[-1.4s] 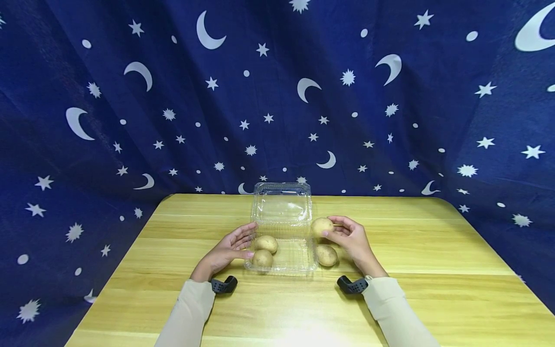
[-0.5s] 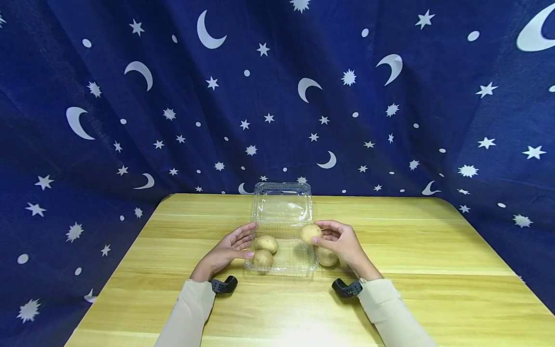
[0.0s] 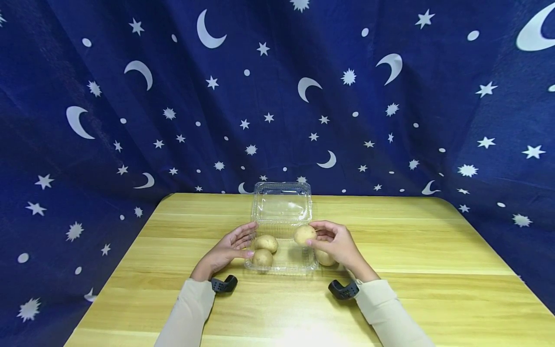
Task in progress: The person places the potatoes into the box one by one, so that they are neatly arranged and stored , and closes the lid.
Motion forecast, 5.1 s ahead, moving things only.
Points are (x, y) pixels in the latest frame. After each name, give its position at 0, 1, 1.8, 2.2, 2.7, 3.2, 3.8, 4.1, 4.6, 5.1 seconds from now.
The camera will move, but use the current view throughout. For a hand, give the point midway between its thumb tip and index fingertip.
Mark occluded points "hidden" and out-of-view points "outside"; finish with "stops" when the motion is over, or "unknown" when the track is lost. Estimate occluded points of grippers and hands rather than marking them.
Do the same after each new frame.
pale yellow potato: (304, 235) (293, 242) (286, 250) (284, 256) stops
right hand: (316, 236) (302, 243) (293, 252) (290, 258) (291, 259) (292, 259) (292, 258) (295, 255) (305, 247) (318, 238)

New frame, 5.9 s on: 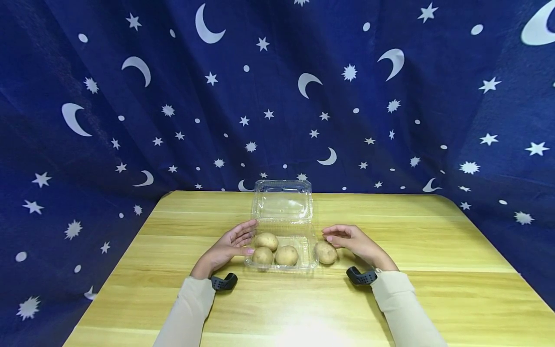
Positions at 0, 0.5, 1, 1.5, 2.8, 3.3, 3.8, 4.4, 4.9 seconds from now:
yellow potato with a dark spot: (325, 253) (325, 252) (325, 252) (327, 246) (328, 235) (323, 233) (316, 232) (310, 230) (305, 231)
right hand: (333, 238) (334, 248) (333, 254) (336, 248) (336, 235) (331, 234) (323, 233) (317, 232) (313, 232)

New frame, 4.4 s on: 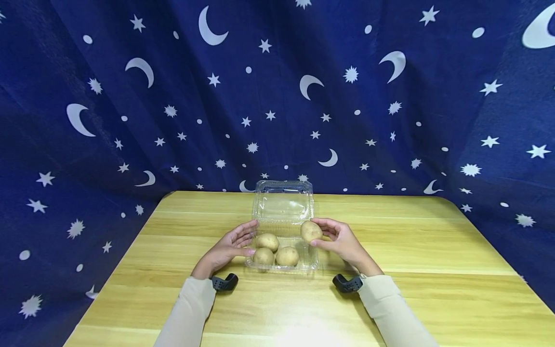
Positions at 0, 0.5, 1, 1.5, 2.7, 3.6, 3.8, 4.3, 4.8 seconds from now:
yellow potato with a dark spot: (311, 231) (307, 232) (302, 233) (297, 234) (290, 236) stops
right hand: (318, 233) (313, 233) (308, 234) (302, 235) (295, 237) (295, 240) (296, 239) (303, 231) (315, 227)

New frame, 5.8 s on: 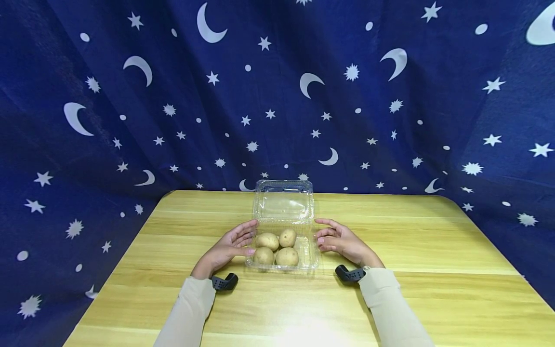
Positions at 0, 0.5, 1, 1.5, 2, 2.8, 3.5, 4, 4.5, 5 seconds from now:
hinged lid of clear plastic box: (284, 200) (284, 200) (283, 199) (283, 196) (282, 198) (282, 209) (282, 227) (282, 235) (282, 238) (282, 241)

